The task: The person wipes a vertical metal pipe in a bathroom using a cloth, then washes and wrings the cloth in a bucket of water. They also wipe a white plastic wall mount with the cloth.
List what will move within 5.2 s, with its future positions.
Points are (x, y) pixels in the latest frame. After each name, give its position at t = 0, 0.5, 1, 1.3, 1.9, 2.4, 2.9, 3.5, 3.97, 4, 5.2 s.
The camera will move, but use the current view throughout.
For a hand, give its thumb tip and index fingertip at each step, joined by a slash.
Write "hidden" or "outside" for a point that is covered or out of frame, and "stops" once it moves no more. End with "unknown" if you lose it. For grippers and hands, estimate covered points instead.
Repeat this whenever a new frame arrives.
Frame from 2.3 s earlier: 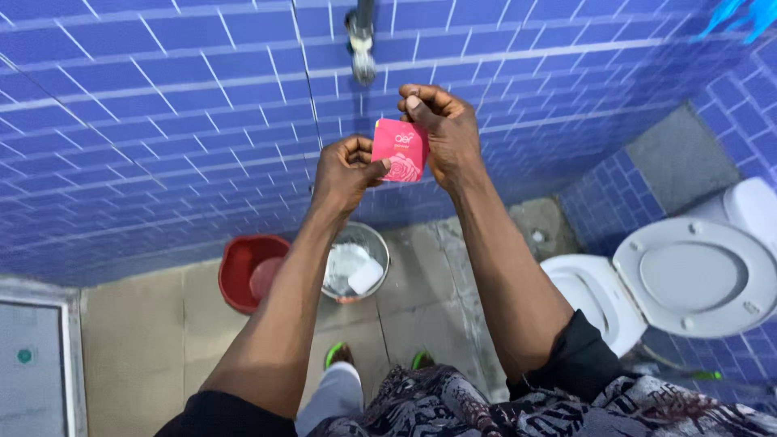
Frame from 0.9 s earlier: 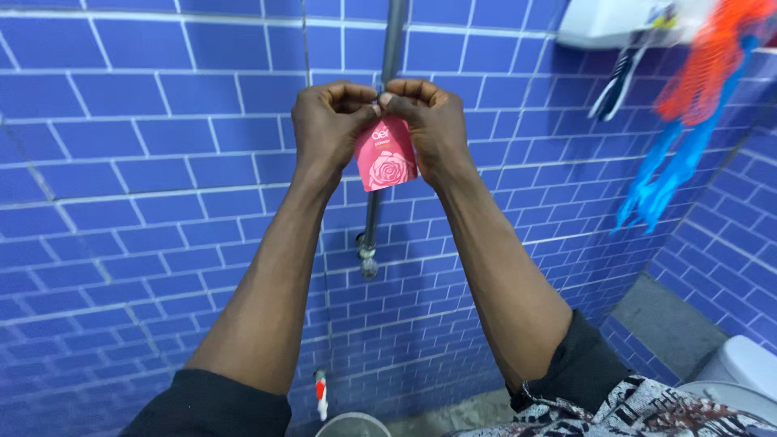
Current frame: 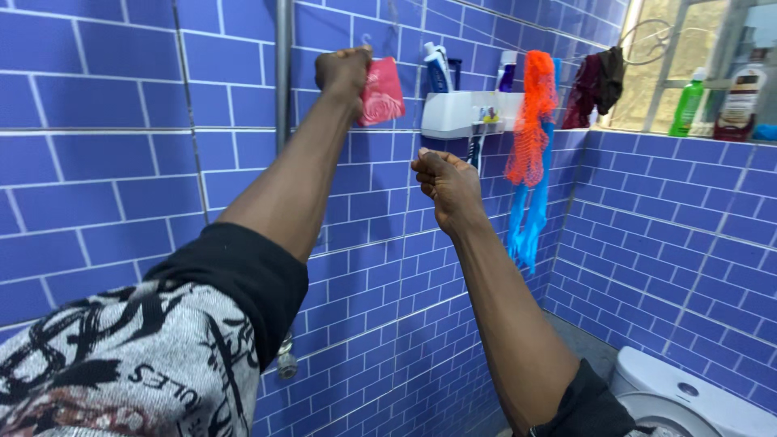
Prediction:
pink air freshener packet: (381, 92) (343, 46) (328, 41) (324, 46) (347, 66) (349, 73) hidden hidden hidden hidden hidden
left hand: (370, 49)/(368, 53) (320, 17)/(323, 26) (306, 12)/(311, 17) (306, 15)/(314, 18) (333, 40)/(326, 41) (347, 94)/(301, 67) (366, 259)/(354, 238) outside outside outside unknown
right hand: (422, 151)/(423, 158) (422, 163)/(424, 172) (414, 165)/(415, 174) (411, 164)/(410, 173) (405, 152)/(404, 162) (401, 159)/(401, 168) (400, 225)/(398, 233) (365, 379)/(369, 384) outside outside unknown

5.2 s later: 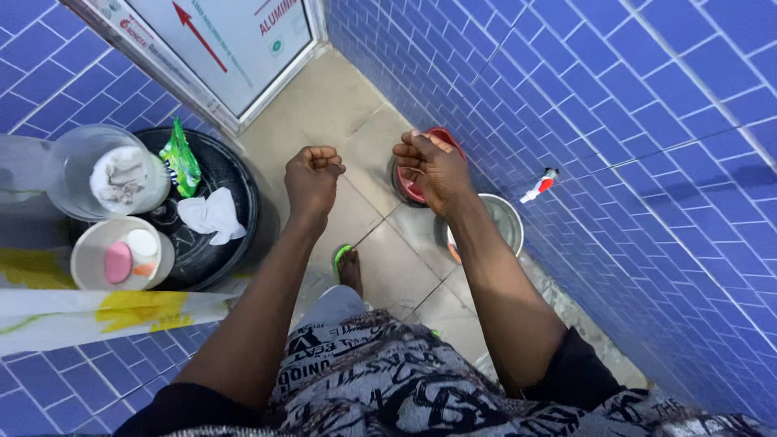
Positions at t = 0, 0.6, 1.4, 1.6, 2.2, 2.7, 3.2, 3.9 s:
white rectangular plastic cover: (446, 246) (446, 246) (446, 246) (446, 246) (478, 218) (483, 216) (481, 218) (478, 220)
left hand: (340, 165)/(337, 154) (408, 180)/(409, 173) (460, 208)/(464, 208) (462, 218)/(464, 213) (473, 211)/(467, 216) (462, 199)/(459, 195) (462, 197)/(464, 194) (472, 205)/(470, 200)
right hand: (418, 132)/(408, 138) (497, 197)/(463, 196) (483, 238)/(483, 236) (480, 237)/(486, 233) (475, 226)/(478, 223) (487, 228)/(490, 222) (486, 228)/(490, 221) (483, 218)/(492, 214)

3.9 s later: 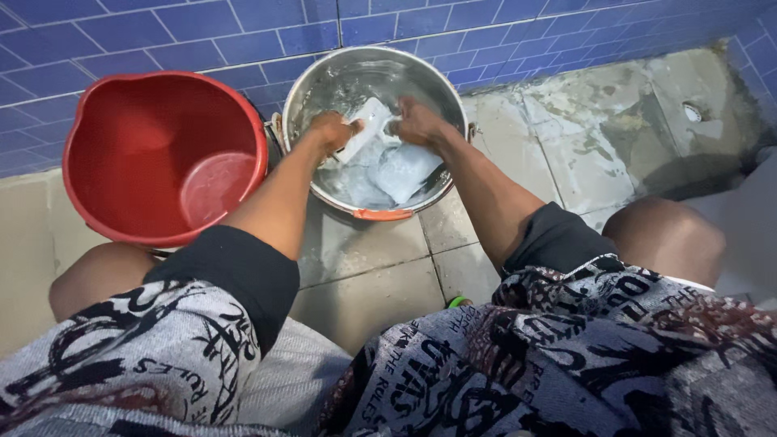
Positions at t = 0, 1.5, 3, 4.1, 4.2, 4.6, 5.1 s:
white slotted plastic wall mount: (363, 130) (378, 138) (363, 119) (362, 69) (358, 62) outside hidden
left hand: (360, 133)/(349, 131) (368, 129)/(346, 132) (353, 98)/(362, 106) (329, 89)/(330, 83) (325, 89)/(330, 84) (341, 44)/(348, 51) outside
right hand: (393, 130)/(395, 108) (395, 121)/(395, 133) (376, 148)/(362, 125) (400, 56)/(398, 32) (397, 50)/(393, 22) outside unknown

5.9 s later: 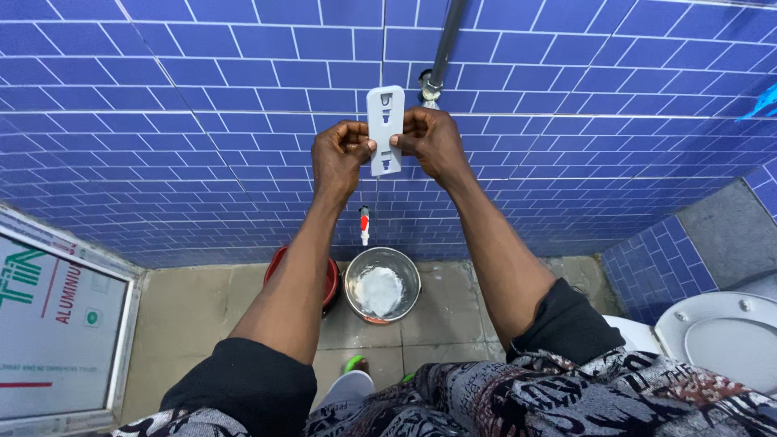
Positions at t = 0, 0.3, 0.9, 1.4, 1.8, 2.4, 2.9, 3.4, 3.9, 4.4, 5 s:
white slotted plastic wall mount: (386, 130) (382, 105) (403, 100) (423, 106) (414, 92) (420, 93) (410, 79) (423, 70) (427, 91) (422, 109) (403, 118)
left hand: (375, 145)/(372, 131) (370, 118)/(368, 108) (385, 104)/(387, 92) (376, 105)/(378, 94) (396, 108)/(397, 93) (404, 102)/(412, 97) (393, 93)/(399, 87) (401, 93)/(398, 85) (352, 84)/(369, 91) (349, 91)/(366, 95) (332, 118)/(346, 119)
right hand: (391, 138)/(392, 127) (389, 108)/(390, 98) (409, 97)/(416, 81) (431, 106)/(435, 91) (432, 83)/(434, 74) (452, 52)/(443, 65) (458, 51)/(456, 82) (436, 66)/(448, 51) (438, 88)/(443, 67) (430, 107)/(430, 90) (411, 115)/(413, 100)

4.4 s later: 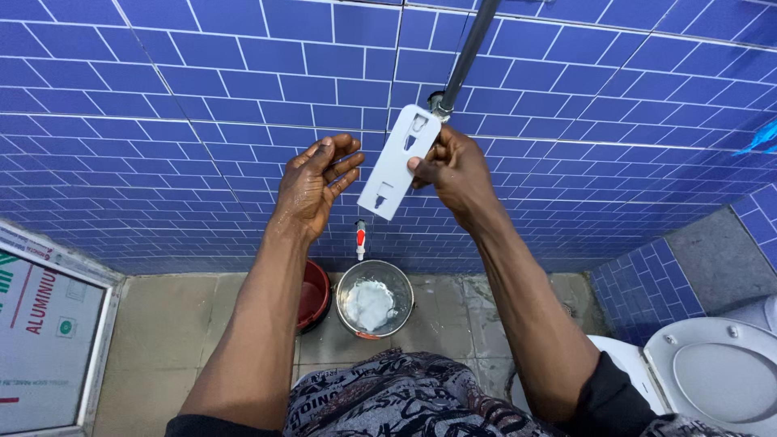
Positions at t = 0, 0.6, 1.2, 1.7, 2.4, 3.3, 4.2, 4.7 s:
white slotted plastic wall mount: (399, 161) (380, 169) (238, 243) (43, 422) outside outside (97, 355) (140, 338)
white cloth: hidden hidden outside outside outside outside (314, 330) (324, 321)
left hand: (330, 140)/(347, 143) (311, 164)/(327, 163) (226, 277)/(230, 259) outside/(53, 434) outside outside (97, 383)/(92, 366) (144, 363)/(136, 348)
right hand: (406, 161)/(408, 144) (387, 169)/(390, 153) (265, 229)/(259, 213) (194, 294)/(185, 295) outside outside (327, 328)/(324, 320) (337, 322)/(336, 307)

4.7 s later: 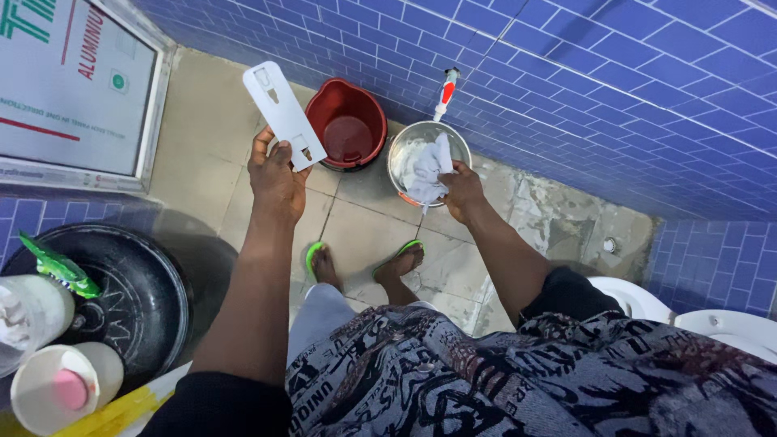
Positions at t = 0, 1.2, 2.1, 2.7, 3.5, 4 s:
white slotted plastic wall mount: (284, 115) (300, 78) (387, 92) stops
white cloth: (429, 170) (397, 144) (421, 154) (423, 149) (416, 143) (420, 148)
left hand: (286, 140)/(277, 124) (295, 95)/(295, 83) (378, 103)/(381, 94) stops
right hand: (441, 176)/(441, 161) (405, 145)/(405, 141) (408, 165)/(413, 160) (429, 128)/(428, 142) (418, 154)/(419, 144) (429, 135)/(427, 142)

